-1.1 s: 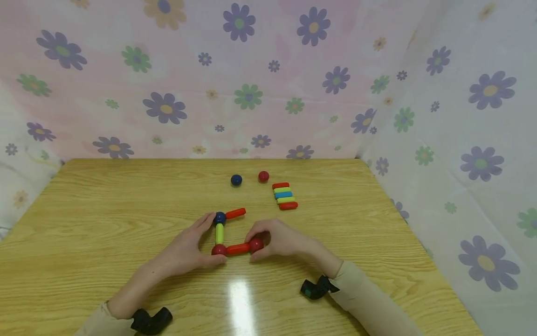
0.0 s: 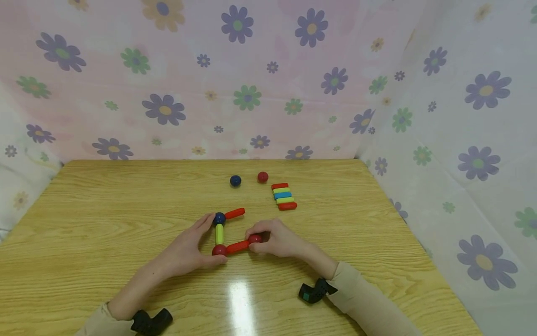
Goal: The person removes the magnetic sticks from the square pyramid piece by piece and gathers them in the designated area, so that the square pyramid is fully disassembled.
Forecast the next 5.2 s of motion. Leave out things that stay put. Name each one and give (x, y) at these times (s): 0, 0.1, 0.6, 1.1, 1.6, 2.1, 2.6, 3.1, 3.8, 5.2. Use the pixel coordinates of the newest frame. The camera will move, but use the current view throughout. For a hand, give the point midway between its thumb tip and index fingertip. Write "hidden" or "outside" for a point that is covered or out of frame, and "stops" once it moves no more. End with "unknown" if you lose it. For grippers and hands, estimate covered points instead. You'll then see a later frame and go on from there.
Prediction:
red magnetic ball: (255, 241) (255, 241) (256, 236) (261, 216) (252, 190) (248, 187) (248, 188) (247, 188) (247, 193) (247, 193)
right hand: (252, 246) (252, 246) (254, 242) (258, 217) (252, 190) (248, 186) (247, 187) (247, 187) (252, 190) (236, 256)

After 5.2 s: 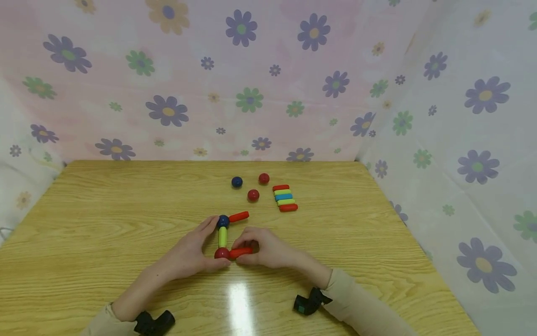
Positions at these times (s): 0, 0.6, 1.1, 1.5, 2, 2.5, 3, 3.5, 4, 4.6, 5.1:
red magnetic stick: (241, 252) (242, 252) (242, 253) (242, 252) (246, 247) (271, 223) (289, 215) stops
right hand: (238, 257) (234, 258) (234, 259) (235, 259) (238, 253) (267, 226) (286, 217) (293, 218) stops

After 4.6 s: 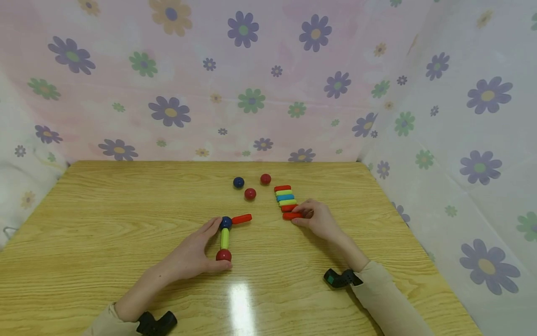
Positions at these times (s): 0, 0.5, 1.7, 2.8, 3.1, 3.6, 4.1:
red magnetic stick: (242, 218) (242, 218) (243, 218) (250, 220) (252, 219) (257, 219) (261, 221)
dark blue magnetic ball: hidden hidden (227, 223) (234, 219) (239, 216) (243, 216) (245, 219)
yellow-green magnetic stick: hidden hidden (226, 239) (229, 234) (230, 230) stops
red magnetic ball: hidden hidden (224, 255) (223, 250) (220, 244) (217, 237) (215, 235)
right hand: (297, 218) (298, 216) (240, 221) (243, 222) (249, 222) (253, 222) (255, 224)

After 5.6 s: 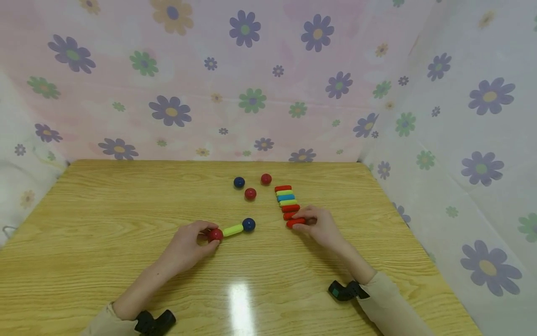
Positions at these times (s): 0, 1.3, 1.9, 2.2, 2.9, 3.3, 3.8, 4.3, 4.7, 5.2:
dark blue magnetic ball: (248, 225) hidden (249, 226) (250, 227) (251, 229) (251, 230) (255, 228) (254, 222) (257, 217) (264, 196)
right hand: (296, 223) (300, 222) (300, 218) (276, 222) (249, 234) (248, 235) (249, 233) (251, 225) (257, 219) (265, 197)

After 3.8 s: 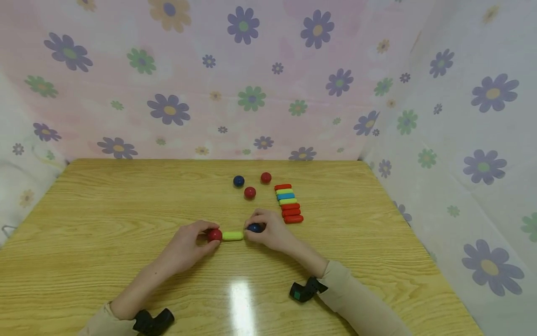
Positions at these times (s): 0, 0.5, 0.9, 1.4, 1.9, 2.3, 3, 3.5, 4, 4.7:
dark blue magnetic ball: (254, 228) (253, 221) (256, 217) (263, 195) (261, 191) (262, 190) (262, 195) stops
right hand: (248, 232) (251, 224) (256, 219) (265, 196) (265, 191) (266, 190) (269, 188) (268, 193) (268, 198) (230, 240)

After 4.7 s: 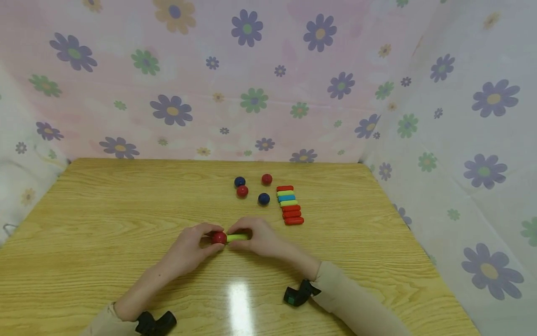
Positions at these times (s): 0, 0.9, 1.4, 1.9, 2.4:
yellow-green magnetic stick: (237, 238) (238, 237) (270, 232) (283, 230) hidden
red magnetic ball: (219, 239) (219, 239) (216, 234) (214, 220) hidden
left hand: (228, 240) (228, 241) (224, 236) (222, 222) unknown
right hand: (231, 241) (231, 242) (264, 235) (278, 234) unknown

